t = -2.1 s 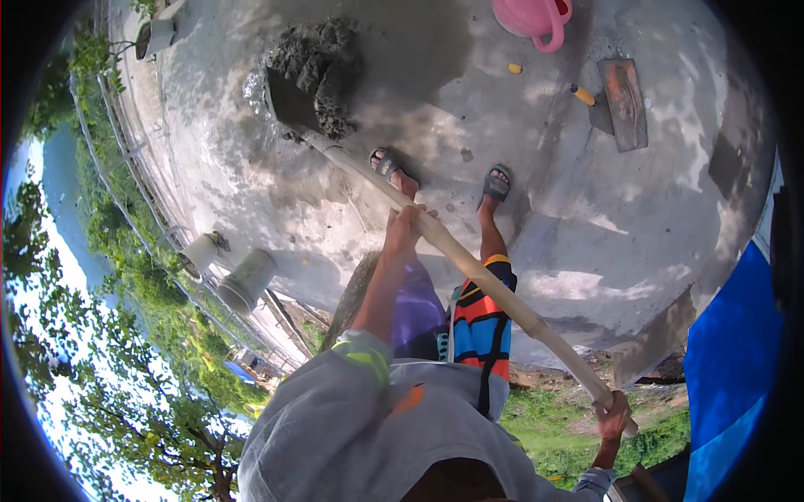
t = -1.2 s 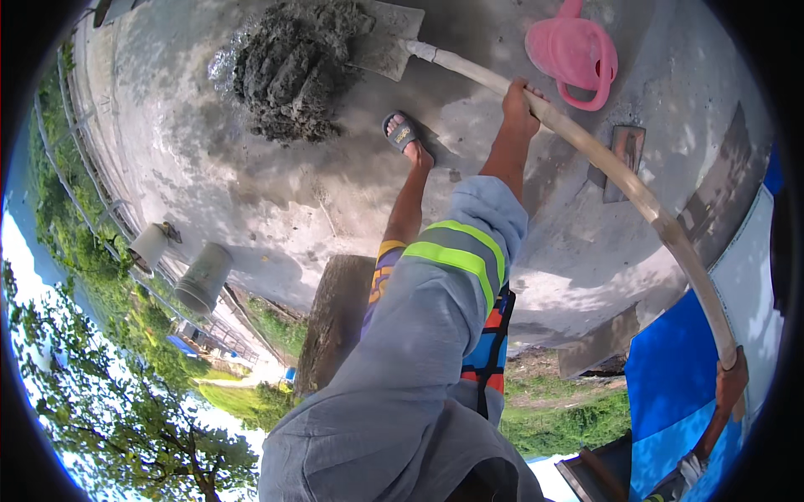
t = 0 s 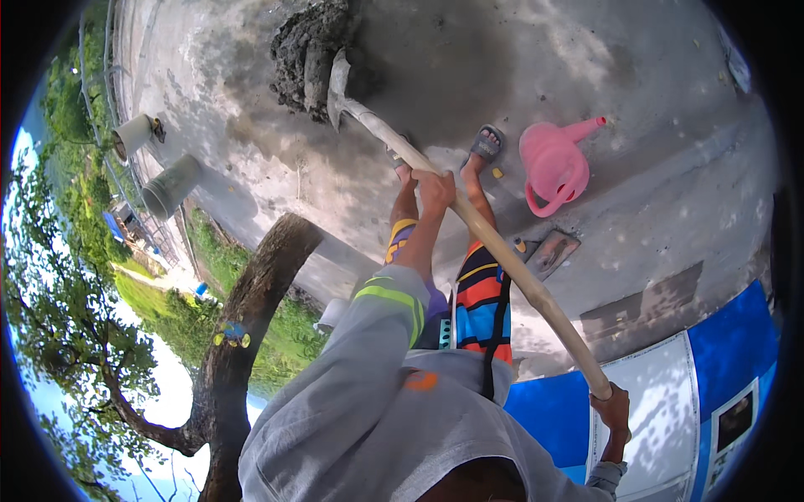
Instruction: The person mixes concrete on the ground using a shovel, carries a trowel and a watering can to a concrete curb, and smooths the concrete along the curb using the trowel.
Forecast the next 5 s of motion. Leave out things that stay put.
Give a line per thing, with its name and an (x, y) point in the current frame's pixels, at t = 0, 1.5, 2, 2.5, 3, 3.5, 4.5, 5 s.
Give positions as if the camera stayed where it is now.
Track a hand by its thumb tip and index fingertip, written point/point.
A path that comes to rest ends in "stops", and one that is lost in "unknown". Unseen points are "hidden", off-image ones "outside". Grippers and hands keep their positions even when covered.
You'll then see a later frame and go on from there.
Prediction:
long wooden-handled shovel: (433, 176) (568, 57) (642, 47) (511, 60) (505, 11) hidden outside outside
left hand: (444, 175)/(418, 174) (551, 40)/(557, 49) (634, 29)/(639, 36) (520, 49)/(524, 57) (497, 25)/(493, 38) unknown

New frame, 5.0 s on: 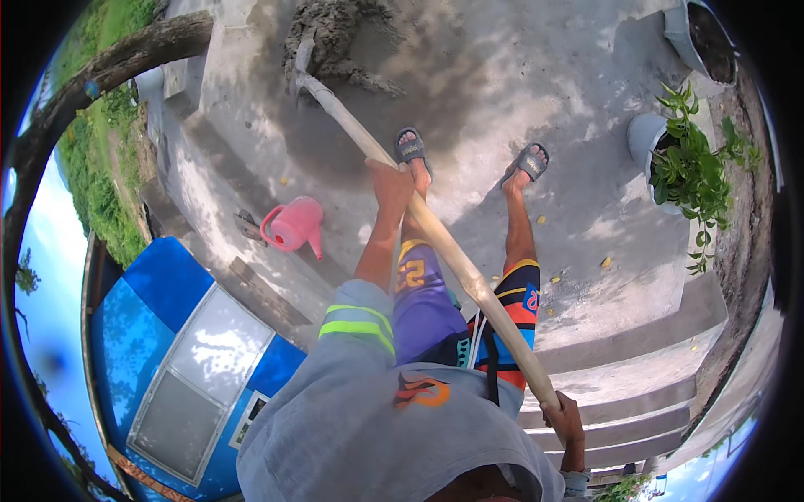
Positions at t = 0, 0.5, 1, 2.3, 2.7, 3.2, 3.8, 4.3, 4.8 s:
long wooden-handled shovel: (400, 186) (458, 158) (489, 137) hidden outside outside outside hidden outside
left hand: (399, 162)/(370, 161) (462, 151)/(424, 151) (538, 104)/(513, 122) unknown
right hand: (542, 403)/(543, 403) (622, 405)/(625, 409) unknown

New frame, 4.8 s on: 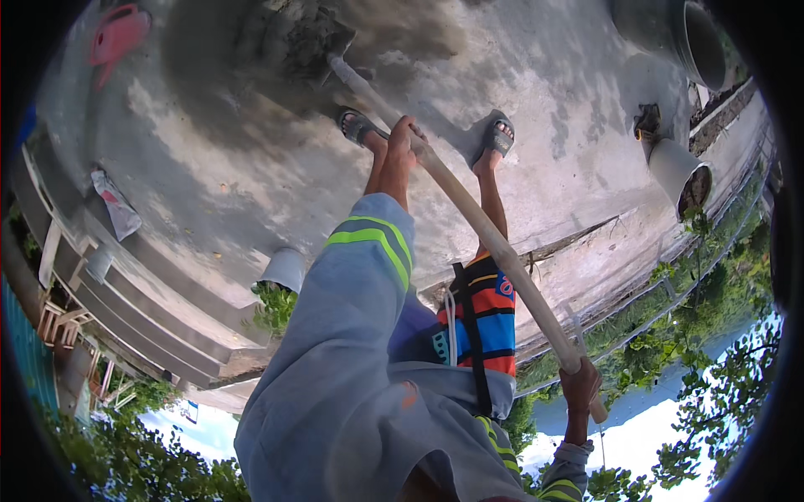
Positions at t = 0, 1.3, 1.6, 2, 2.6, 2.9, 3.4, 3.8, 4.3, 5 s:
long wooden-handled shovel: (430, 161) (409, 178) (437, 216) (474, 238) (340, 203) (342, 168) (382, 183) (508, 129) (617, 21) (464, 20)
left hand: (415, 121)/(411, 129) (410, 159)/(389, 147) (426, 196)/(423, 189) (477, 212)/(475, 221) (332, 156)/(331, 161) (319, 120)/(300, 123) (370, 144)/(368, 147) (472, 74)/(470, 87) outside (421, 9)/(415, 27)
right hand: (566, 378)/(578, 375) (549, 388)/(549, 384) (582, 396)/(594, 386) (589, 435)/(599, 433) (475, 399)/(486, 397) (478, 388)/(479, 391) (535, 389)/(537, 390) (668, 352)/(680, 340) unknown

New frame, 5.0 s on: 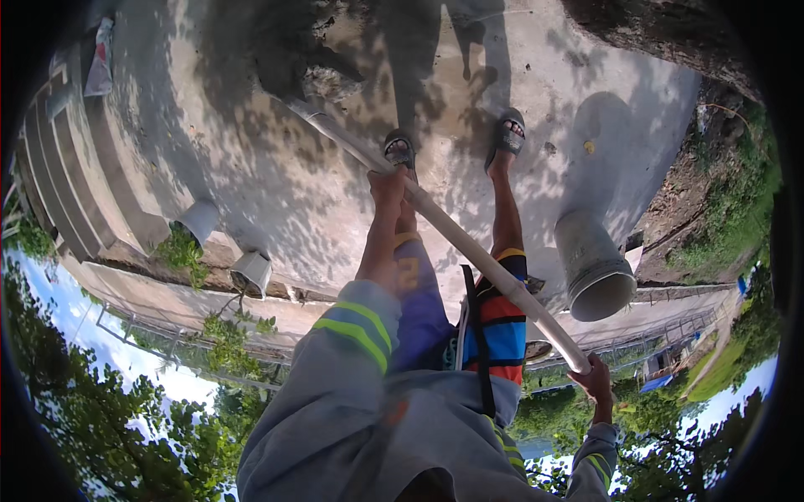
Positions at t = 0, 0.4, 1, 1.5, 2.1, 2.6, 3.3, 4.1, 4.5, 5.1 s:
long wooden-handled shovel: (418, 198) (430, 215) (618, 149) (455, 92) (375, 160) (461, 179) (499, 188) (490, 118) (411, 194) (399, 203)
left hand: (403, 164)/(392, 166) (439, 199)/(439, 200) (616, 113)/(615, 120) (432, 52)/(430, 60) (364, 138)/(342, 145) (464, 172)/(426, 165) (490, 153)/(489, 163) (458, 76)/(458, 83) (402, 172)/(380, 179) (409, 190)/(381, 199)
right hand: (571, 378)/(584, 368) (632, 377)/(643, 368) (711, 421)/(728, 406) (672, 304)/(684, 298) (578, 370)/(587, 353) (620, 415)/(629, 401) (673, 385)/(686, 376) (697, 314)/(707, 312) (595, 353)/(610, 346) (616, 352)/(627, 345)

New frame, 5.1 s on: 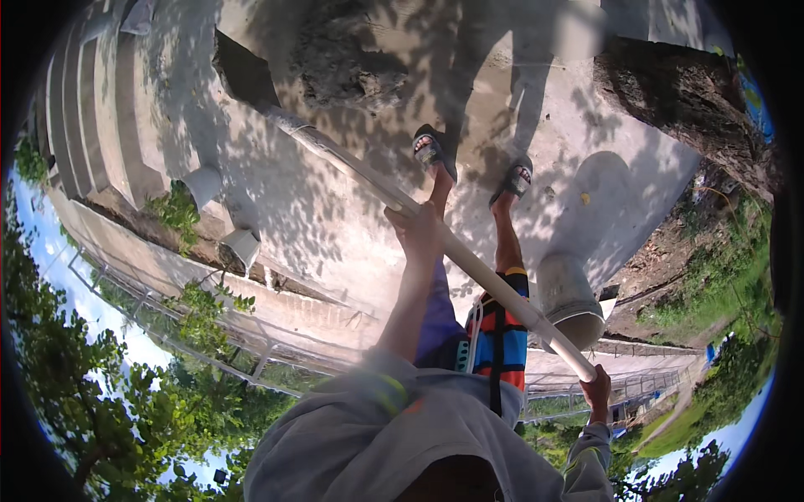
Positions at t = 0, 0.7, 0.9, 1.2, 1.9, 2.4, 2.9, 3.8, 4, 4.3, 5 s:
long wooden-handled shovel: (408, 211) (542, 286) (678, 305) hidden (701, 90) (617, 75) stops
left hand: (426, 200)/(397, 204) (430, 159)/(439, 167) (492, 100)/(513, 111) (556, 45)/(578, 57) unknown
right hand: (579, 380)/(590, 375) (642, 493)/(667, 485) unknown

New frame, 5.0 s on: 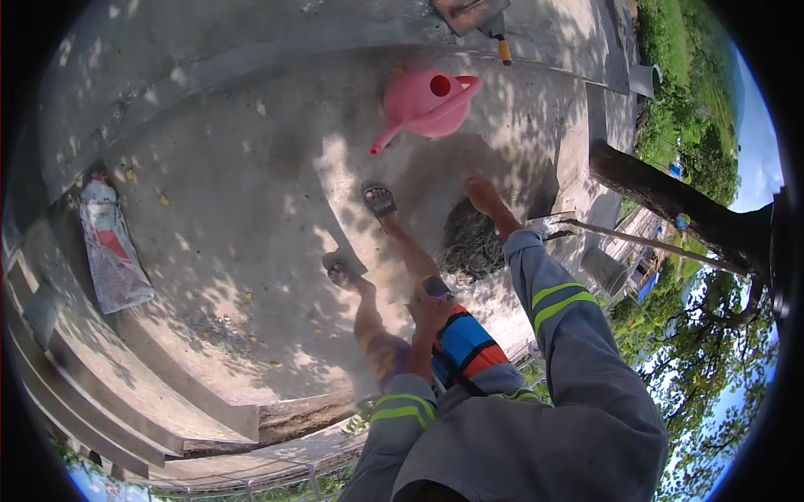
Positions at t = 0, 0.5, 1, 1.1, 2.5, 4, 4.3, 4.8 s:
pink watering can: (427, 104) (427, 104) (410, 107) (421, 101) (177, 370) hidden hidden hidden
rectangular finishing trowel: (469, 10) (469, 10) (450, 14) (466, 9) (93, 70) hidden hidden hidden
left hand: (433, 305)/(394, 285) (400, 203)/(397, 196) (439, 119)/(439, 116) (431, 119)/(431, 116) (184, 360)/(193, 360) unknown
right hand: (441, 191)/(441, 187) (533, 202)/(528, 201) (462, 11)/(460, 6) (470, 12)/(466, 7) (104, 55)/(117, 58) unknown

